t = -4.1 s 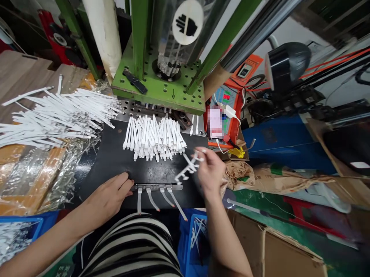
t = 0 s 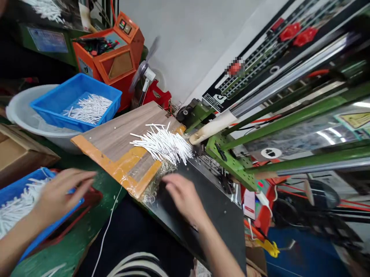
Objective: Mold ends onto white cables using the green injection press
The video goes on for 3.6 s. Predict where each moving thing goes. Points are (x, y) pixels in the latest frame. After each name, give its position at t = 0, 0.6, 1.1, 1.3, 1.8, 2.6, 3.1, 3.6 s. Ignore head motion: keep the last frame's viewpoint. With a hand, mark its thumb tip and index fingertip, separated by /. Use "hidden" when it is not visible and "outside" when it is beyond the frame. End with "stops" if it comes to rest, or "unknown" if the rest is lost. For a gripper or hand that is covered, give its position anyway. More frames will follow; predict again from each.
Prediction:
flat white cable: hidden hidden hidden (194, 191) (213, 236) (201, 216) (203, 219) (203, 219)
flat white cable: hidden hidden hidden hidden (233, 243) (216, 233) stops
right hand: (166, 183)/(160, 178) (180, 155)/(177, 148) (195, 186)/(192, 184) (187, 184)/(185, 184) (217, 239)/(214, 237) (203, 220)/(200, 219) (201, 177)/(196, 175) (210, 192)/(204, 190)

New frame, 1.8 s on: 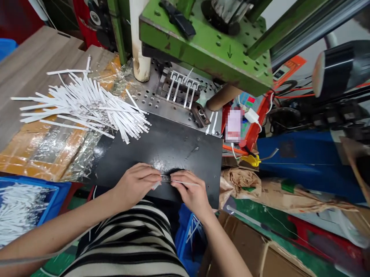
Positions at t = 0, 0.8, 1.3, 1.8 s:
flat white cable: (155, 185) (139, 171) (142, 173) (142, 173)
flat white cable: (185, 182) (162, 181) stops
left hand: (158, 182)/(162, 182) (141, 164)/(147, 164) (123, 152)/(130, 150) (110, 140)/(118, 140)
right hand: (174, 181)/(170, 181) (158, 169)/(151, 170) (154, 122)/(148, 123) (168, 136)/(161, 136)

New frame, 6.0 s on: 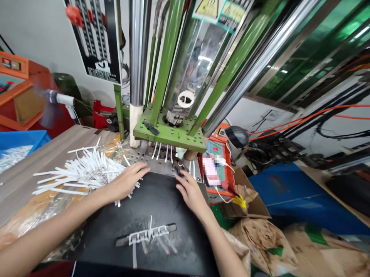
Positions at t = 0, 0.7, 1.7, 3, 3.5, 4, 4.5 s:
pair of white cables: (139, 250) (139, 250) (139, 250) (149, 242) (156, 198) stops
pair of white cables: (167, 243) (167, 243) (167, 243) (181, 246) (170, 194) stops
right hand: (179, 185)/(176, 178) (205, 271)/(185, 239) (171, 239)/(166, 224) (171, 237)/(164, 235) (169, 188)/(171, 188) (131, 171)/(129, 172) (163, 234)/(161, 231)

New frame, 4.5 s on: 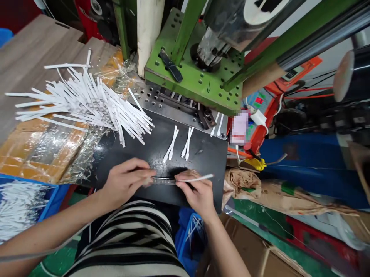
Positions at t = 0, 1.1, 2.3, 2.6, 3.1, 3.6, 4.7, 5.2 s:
slotted metal jig bar: hidden hidden hidden hidden hidden (192, 112) (163, 178) (163, 178)
slotted metal jig bar: (164, 181) (164, 181) (164, 181) (164, 181) (164, 181) (164, 181) (183, 94) hidden
white plastic runner: hidden hidden hidden hidden hidden (200, 115) (164, 176) (164, 176)
flat white cable: hidden hidden hidden hidden (180, 93) (199, 129) (161, 196) (161, 196)
flat white cable: hidden hidden hidden hidden (191, 97) (218, 134) (182, 201) (182, 201)
flat white cable: hidden hidden hidden hidden (198, 101) (231, 134) (192, 199) (192, 199)
flat white cable: hidden hidden hidden hidden (173, 90) (188, 125) (150, 193) (150, 193)
flat white cable: (195, 178) (184, 199) (184, 199) (184, 199) (184, 199) (184, 199) (195, 104) (193, 95)
flat white cable: (147, 182) (164, 201) (164, 201) (164, 201) (164, 201) (164, 201) (178, 99) (181, 92)
flat white cable: hidden hidden (152, 204) (154, 204) (153, 200) (153, 200) (169, 98) (176, 88)
flat white cable: hidden hidden (188, 207) (188, 207) (188, 205) (188, 205) (199, 113) (199, 99)
left hand: (148, 176)/(155, 174) (143, 142)/(141, 145) (152, 185)/(157, 183) (150, 184)/(157, 183) unknown
right hand: (176, 182)/(175, 180) (148, 117)/(148, 117) (181, 187)/(176, 188) (181, 188)/(175, 187) (207, 82)/(208, 72) (222, 126)/(213, 116) (201, 107)/(195, 99) (210, 88)/(211, 75)

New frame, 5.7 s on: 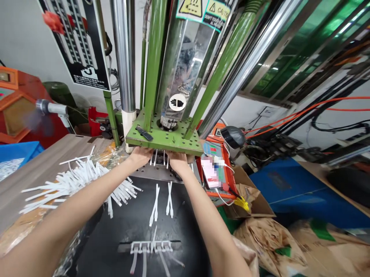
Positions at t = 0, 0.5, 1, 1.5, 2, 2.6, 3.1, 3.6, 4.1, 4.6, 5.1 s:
white plastic runner: (151, 243) (151, 243) (151, 243) (151, 243) (151, 243) (158, 206) hidden hidden hidden hidden hidden
flat white cable: (145, 263) (145, 263) (145, 263) (145, 263) (145, 263) (145, 263) (145, 263) (152, 214) (157, 200) stops
flat white cable: (164, 264) (164, 264) (164, 264) (164, 264) (164, 264) (164, 264) (164, 264) (183, 211) (180, 204) (177, 199) (177, 199)
flat white cable: (176, 260) (176, 260) (176, 260) (176, 260) (176, 260) (176, 260) (176, 260) (186, 211) (182, 205) (179, 200) (179, 200)
flat white cable: (134, 262) (134, 262) (134, 262) (134, 262) (134, 262) (134, 262) (134, 262) (151, 216) (156, 202) stops
flat white cable: hidden hidden hidden hidden hidden hidden hidden hidden hidden (137, 184) (170, 250)
left hand: (147, 154)/(155, 149) (92, 267)/(108, 238) (80, 271)/(110, 240) (83, 269)/(110, 240) (113, 264)/(123, 237) (118, 247)/(128, 247) (131, 256)/(144, 240) (153, 222)/(145, 237) (119, 214)/(126, 215) (115, 205)/(114, 210) (128, 205)/(133, 206)
right hand: (170, 153)/(164, 148) (200, 272)/(193, 246) outside/(192, 246) outside/(191, 248) (175, 271)/(174, 243) (175, 193)/(169, 192) (229, 251)/(225, 240) (180, 214)/(181, 219) (159, 195)/(157, 196) (152, 195)/(149, 197) (161, 252)/(155, 252)

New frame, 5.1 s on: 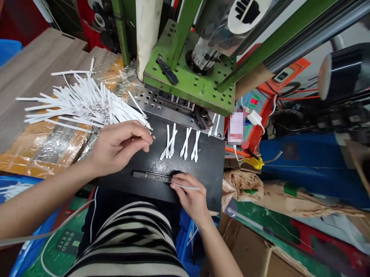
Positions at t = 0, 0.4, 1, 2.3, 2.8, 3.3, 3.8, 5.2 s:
slotted metal jig bar: (159, 178) (159, 178) (159, 178) (159, 178) (159, 178) (159, 178) (159, 178) (187, 87)
slotted metal jig bar: hidden hidden hidden hidden (189, 83) (192, 78) (192, 88) (157, 177)
white plastic runner: hidden hidden hidden hidden (190, 79) (193, 76) (192, 86) (159, 175)
flat white cable: hidden hidden hidden (192, 98) (192, 98) (194, 93) (196, 105) (165, 186)
flat white cable: hidden hidden hidden (181, 94) (181, 94) (183, 88) (182, 102) (151, 183)
flat white cable: hidden hidden hidden (176, 92) (176, 92) (177, 86) (176, 100) (143, 181)
flat white cable: hidden hidden hidden (196, 101) (196, 101) (198, 96) (202, 107) (173, 188)
flat white cable: (187, 187) (178, 196) (179, 193) (179, 193) (179, 193) (179, 193) (179, 193) (194, 97)
flat white cable: hidden (152, 178) (167, 189) (167, 189) (167, 189) (167, 189) (167, 189) (183, 92)
flat white cable: hidden hidden hidden (145, 179) (148, 191) (150, 185) (150, 185) (173, 90)
flat white cable: hidden hidden hidden (187, 198) (186, 200) (185, 194) (185, 194) (200, 99)
left hand: (145, 141)/(152, 143) (155, 177)/(160, 177) (149, 168)/(155, 164) (150, 180)/(155, 179) (149, 178)/(154, 177) (159, 101)/(171, 102) unknown
right hand: (173, 183)/(169, 182) (172, 183)/(167, 185) (167, 153)/(157, 152) (178, 184)/(176, 186) (179, 183)/(174, 187) (208, 97)/(205, 91) (211, 92)/(207, 84) (204, 94)/(200, 87)

